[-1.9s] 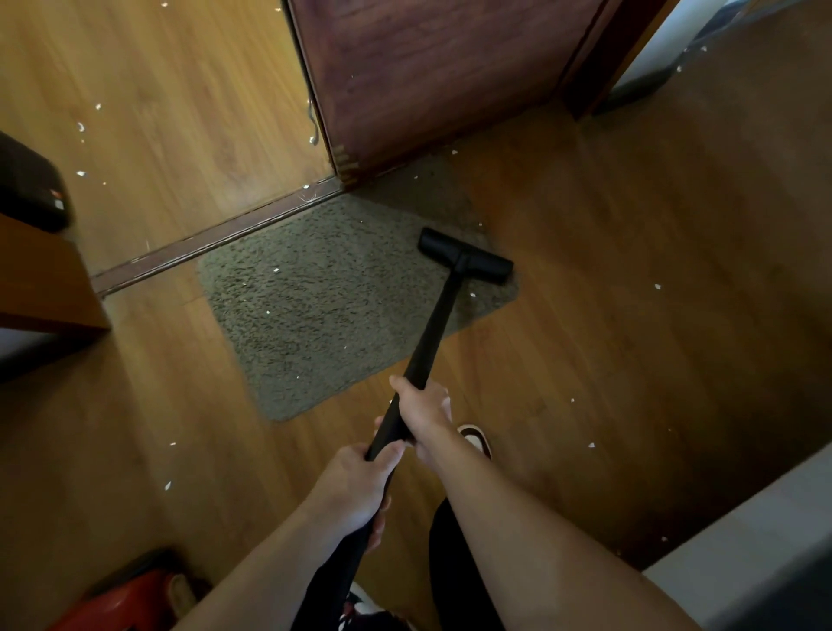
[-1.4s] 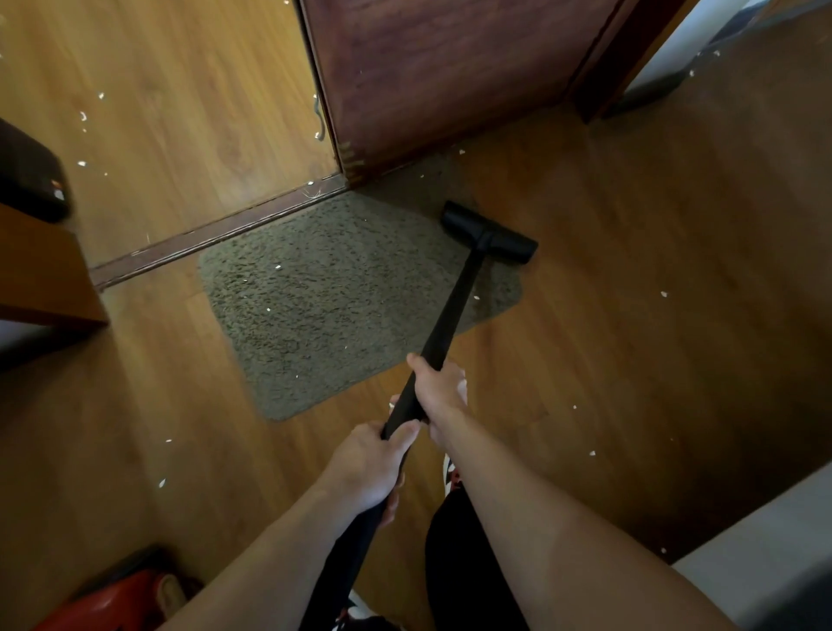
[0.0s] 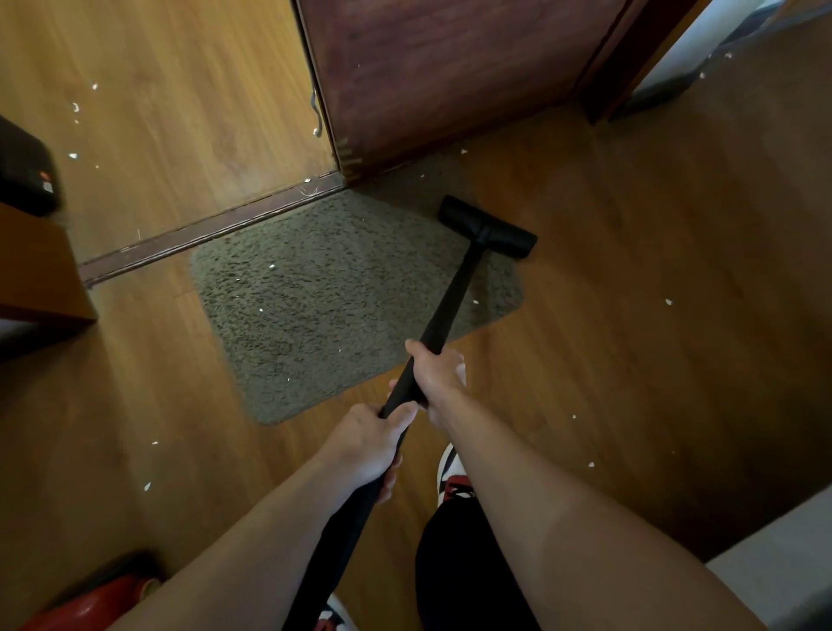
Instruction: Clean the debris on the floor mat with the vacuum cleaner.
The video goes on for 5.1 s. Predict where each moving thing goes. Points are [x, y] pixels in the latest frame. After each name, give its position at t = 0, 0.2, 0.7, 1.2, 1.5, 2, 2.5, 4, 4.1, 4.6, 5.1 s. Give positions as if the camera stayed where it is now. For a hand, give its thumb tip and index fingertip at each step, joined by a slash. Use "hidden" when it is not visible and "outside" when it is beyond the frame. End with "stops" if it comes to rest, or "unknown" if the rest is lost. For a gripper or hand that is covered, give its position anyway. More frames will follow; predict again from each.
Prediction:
black vacuum wand with floor nozzle: [437, 332] [442, 314] [415, 358] [414, 366] [432, 336] [434, 325] [435, 314] [439, 335] [431, 351] [395, 438] [411, 402]
left hand: [415, 405]/[410, 435] [426, 379]/[419, 411] [389, 438]/[382, 472] [386, 446]/[380, 477] [408, 404]/[405, 432] [414, 395]/[408, 423] [417, 380]/[411, 415] [419, 405]/[410, 441] [410, 426]/[401, 461] [365, 530]/[356, 561] [378, 483]/[367, 514]
right hand: [407, 341]/[417, 355] [416, 324]/[424, 336] [387, 368]/[398, 377] [387, 374]/[396, 386] [407, 343]/[415, 356] [408, 335]/[417, 347] [409, 323]/[420, 334] [412, 344]/[421, 356] [404, 361]/[415, 372] [371, 438]/[381, 445] [384, 405]/[394, 416]

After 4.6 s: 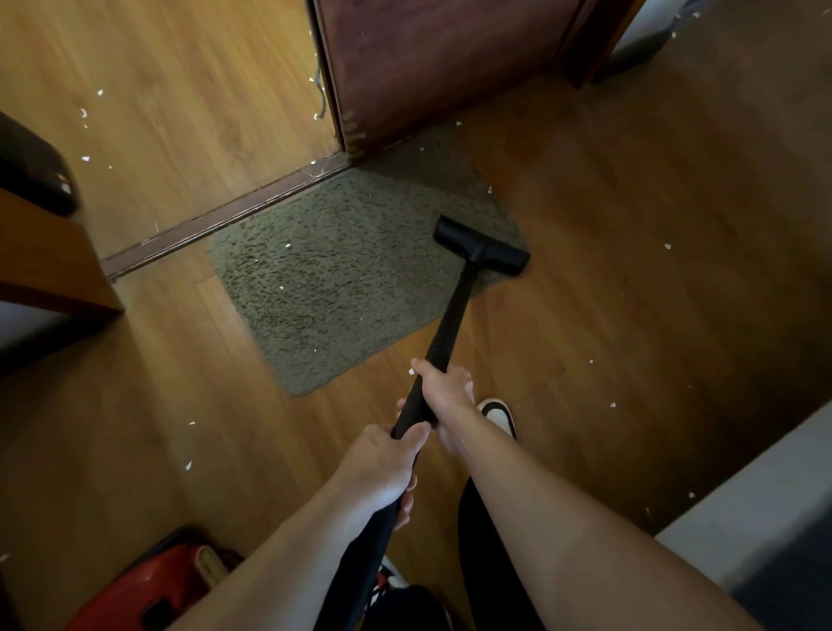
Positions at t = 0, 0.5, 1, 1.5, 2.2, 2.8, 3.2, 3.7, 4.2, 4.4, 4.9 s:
black vacuum wand with floor nozzle: [439, 354] [448, 323] [420, 341] [439, 283] [476, 233] [451, 278] [472, 238] [448, 268] [462, 268] [473, 243] [479, 231]
left hand: [426, 425]/[420, 455] [431, 387]/[424, 417] [395, 409]/[384, 442] [428, 344]/[422, 378] [473, 281]/[467, 312] [443, 337]/[441, 363] [468, 288]/[463, 320] [444, 325]/[441, 357] [454, 324]/[451, 355] [470, 294]/[468, 326] [480, 281]/[476, 311]
right hand: [414, 362]/[423, 372] [422, 334]/[430, 348] [395, 349]/[404, 359] [415, 295]/[423, 308] [451, 247]/[458, 262] [426, 293]/[436, 305] [445, 255]/[454, 269] [422, 284]/[431, 296] [436, 282]/[443, 297] [448, 260]/[456, 273] [454, 247]/[461, 264]

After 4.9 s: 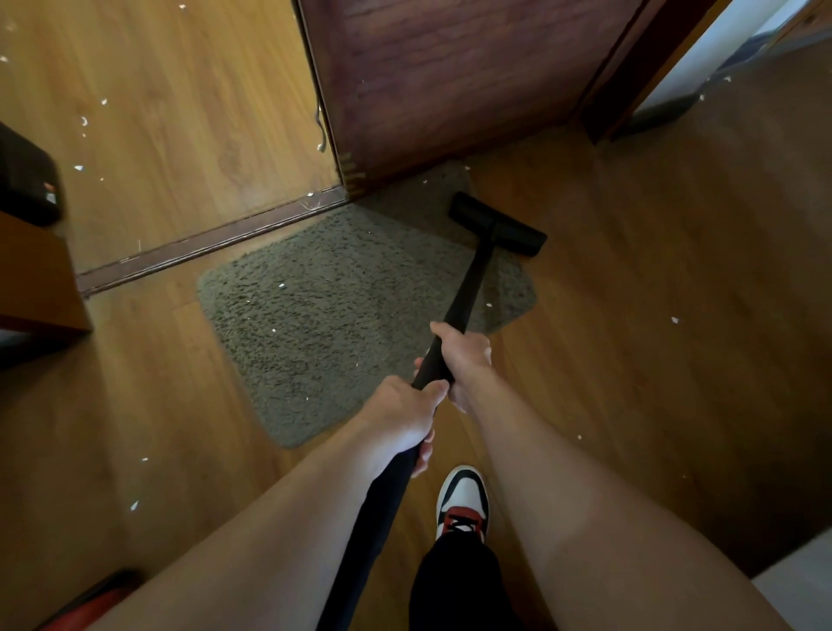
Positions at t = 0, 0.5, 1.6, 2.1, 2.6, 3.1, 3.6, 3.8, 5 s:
black vacuum wand with floor nozzle: [456, 319] [417, 411] [378, 479] [434, 421] [435, 398] [403, 459] [432, 402] [439, 371] [345, 468]
left hand: [447, 383]/[436, 423] [388, 505]/[376, 556] [335, 598]/outside [409, 512]/[398, 554] [411, 485]/[401, 524] [367, 566]/[357, 608] [404, 494]/[397, 529] [420, 450]/[411, 481] [299, 550]/[272, 564]
right hand: [430, 327]/[437, 342] [387, 417]/[397, 426] [348, 482]/[361, 488] [406, 424]/[413, 435] [402, 402]/[411, 412] [373, 461]/[383, 468] [406, 407]/[413, 413] [412, 378]/[420, 387] [331, 459]/[335, 471]

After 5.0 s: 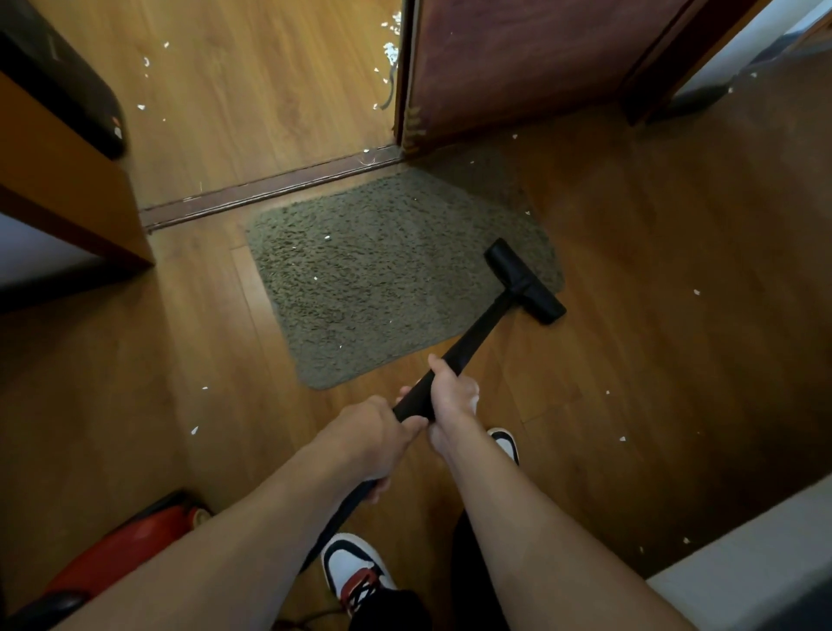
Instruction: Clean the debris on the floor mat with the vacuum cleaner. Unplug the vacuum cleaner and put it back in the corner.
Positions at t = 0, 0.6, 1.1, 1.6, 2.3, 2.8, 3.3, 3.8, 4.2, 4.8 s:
black vacuum wand with floor nozzle: [449, 364] [368, 375] [331, 382] [288, 420] [255, 395] [239, 396] [235, 395] [245, 388] [246, 385] outside
left hand: [422, 420]/[392, 436] [327, 397]/[294, 399] [321, 391]/[284, 401] [307, 492]/[232, 462] [237, 536]/[192, 558] [219, 538]/[144, 592] [218, 533]/[140, 586] [199, 556]/[112, 596] [165, 569]/[72, 618] outside
right hand: [428, 362]/[428, 375] [399, 331]/[414, 342] [354, 386]/[331, 356] [303, 443]/[259, 434] [252, 417]/[221, 403] [239, 417]/[213, 396] [237, 417]/[214, 392] [250, 410]/[230, 398] [240, 406]/[246, 395] outside

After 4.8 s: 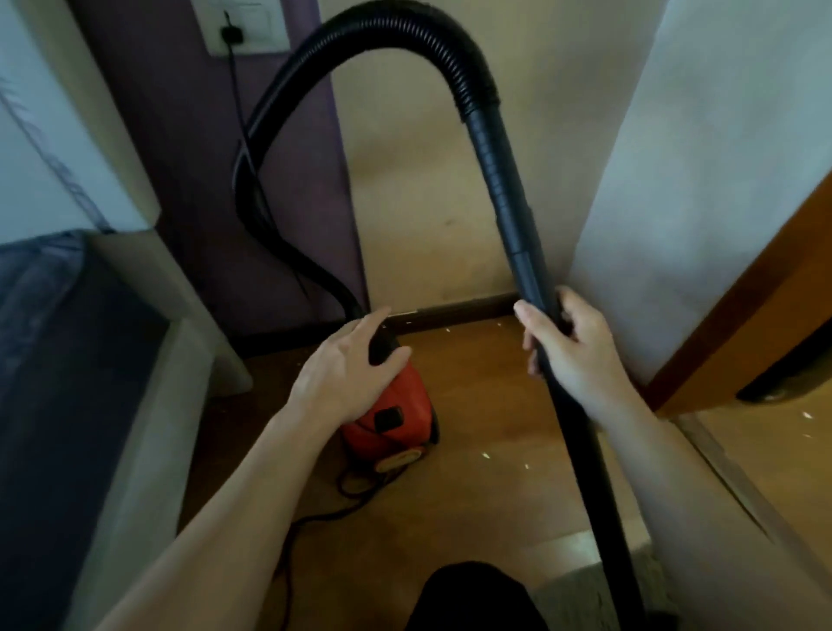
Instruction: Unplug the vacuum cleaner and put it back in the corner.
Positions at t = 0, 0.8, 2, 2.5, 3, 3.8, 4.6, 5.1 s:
black vacuum wand with floor nozzle: [559, 364] [402, 160] hidden [423, 176] [425, 201] [408, 248] [394, 221] outside
red canister vacuum cleaner: [387, 403] [387, 403] [387, 403] [387, 403] [387, 403] [377, 396] [358, 374] [201, 94]
black power plug with cord: [231, 35] [231, 35] [223, 29] [223, 32] [300, 219] hidden hidden hidden
left hand: [406, 345]/[385, 301] [311, 244]/[289, 223] [228, 23]/[223, 40] [232, 35]/[222, 51] [308, 218]/[304, 227] [376, 340]/[360, 346] [353, 309]/[349, 314] outside
right hand: [519, 306]/[521, 309] [381, 154]/[390, 158] unknown

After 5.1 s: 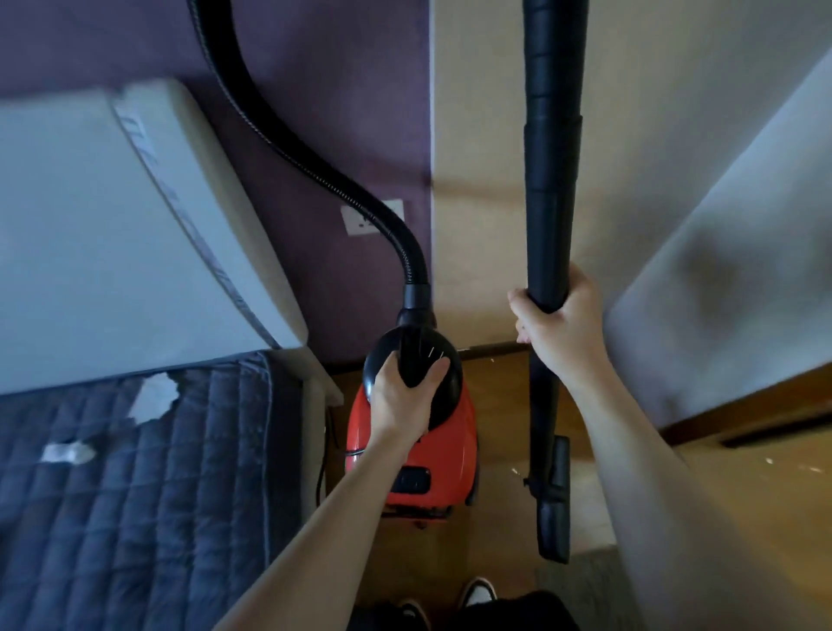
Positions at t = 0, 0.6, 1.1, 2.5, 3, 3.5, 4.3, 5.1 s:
black vacuum wand with floor nozzle: [547, 286] outside hidden hidden hidden hidden hidden hidden
red canister vacuum cleaner: [416, 436] [655, 541] outside hidden hidden hidden hidden hidden
left hand: [443, 357]/[430, 353] [728, 304]/[650, 279] outside unknown
right hand: [512, 291]/[526, 290] outside unknown

